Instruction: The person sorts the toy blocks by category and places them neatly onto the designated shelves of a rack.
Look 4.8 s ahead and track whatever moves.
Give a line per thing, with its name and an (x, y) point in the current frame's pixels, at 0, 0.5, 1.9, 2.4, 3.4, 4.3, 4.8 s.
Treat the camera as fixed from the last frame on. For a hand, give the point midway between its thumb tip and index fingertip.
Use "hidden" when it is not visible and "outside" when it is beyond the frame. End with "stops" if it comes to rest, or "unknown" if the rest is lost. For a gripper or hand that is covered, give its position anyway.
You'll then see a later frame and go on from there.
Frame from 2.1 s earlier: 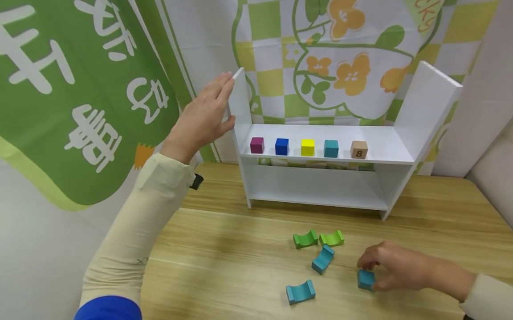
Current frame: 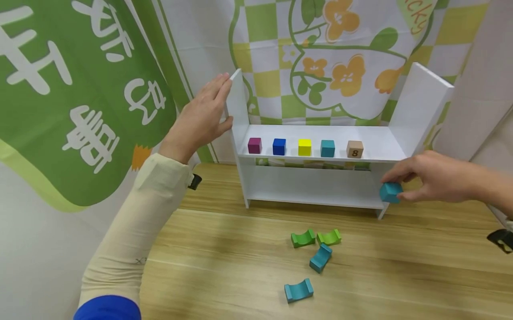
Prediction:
teal cube block: (390, 192) (391, 160) (386, 150) stops
lime green arch block: (329, 237) (329, 237) (329, 237) (329, 237) (329, 237) (325, 230) (308, 220)
right hand: (377, 192) (380, 160) (373, 147) (356, 182) (329, 232) (324, 226) (308, 218)

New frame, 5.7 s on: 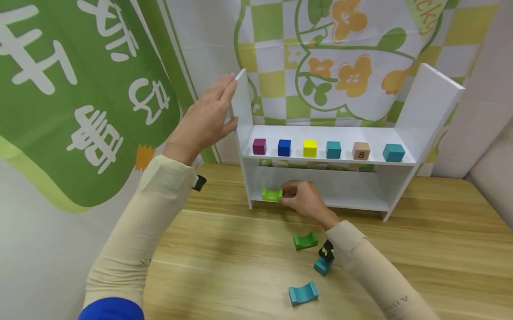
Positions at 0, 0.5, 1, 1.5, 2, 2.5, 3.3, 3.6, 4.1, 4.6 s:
green arch block: (305, 241) (305, 241) (305, 241) (305, 241) (305, 241) (305, 241) (305, 240) (305, 238) (303, 224) (301, 206)
right hand: (272, 195) (266, 192) (266, 191) (278, 192) (296, 207) (307, 229) (305, 234) (304, 232) (302, 221) (301, 204)

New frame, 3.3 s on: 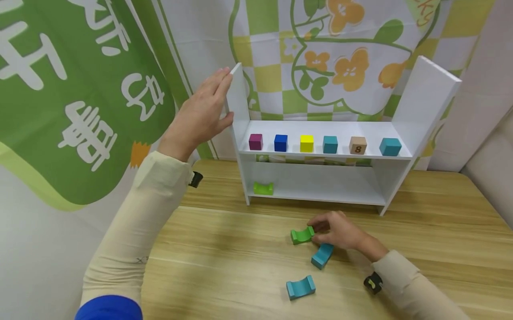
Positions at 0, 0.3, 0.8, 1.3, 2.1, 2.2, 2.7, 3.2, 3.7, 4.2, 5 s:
green arch block: (302, 236) (302, 234) (300, 220) (298, 202) (296, 190) stops
right hand: (302, 230) (301, 228) (299, 217) (298, 200) (296, 189) (296, 189) (296, 190) (299, 187) (306, 198) (317, 220) (317, 245)

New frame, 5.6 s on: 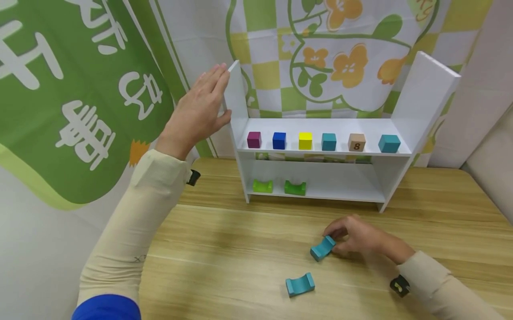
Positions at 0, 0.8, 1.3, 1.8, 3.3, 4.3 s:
teal arch block: (323, 248) (327, 216) (330, 198) (327, 190) stops
right hand: (319, 241) (325, 214) (328, 197) (326, 190) (329, 189) (315, 243)

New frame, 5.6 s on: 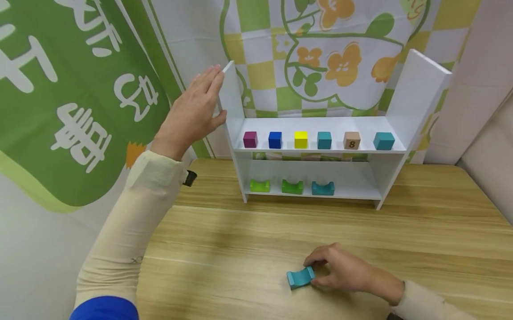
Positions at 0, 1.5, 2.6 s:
teal arch block: (301, 277) (354, 210) (354, 190)
right hand: (299, 272) (353, 209) (352, 189)

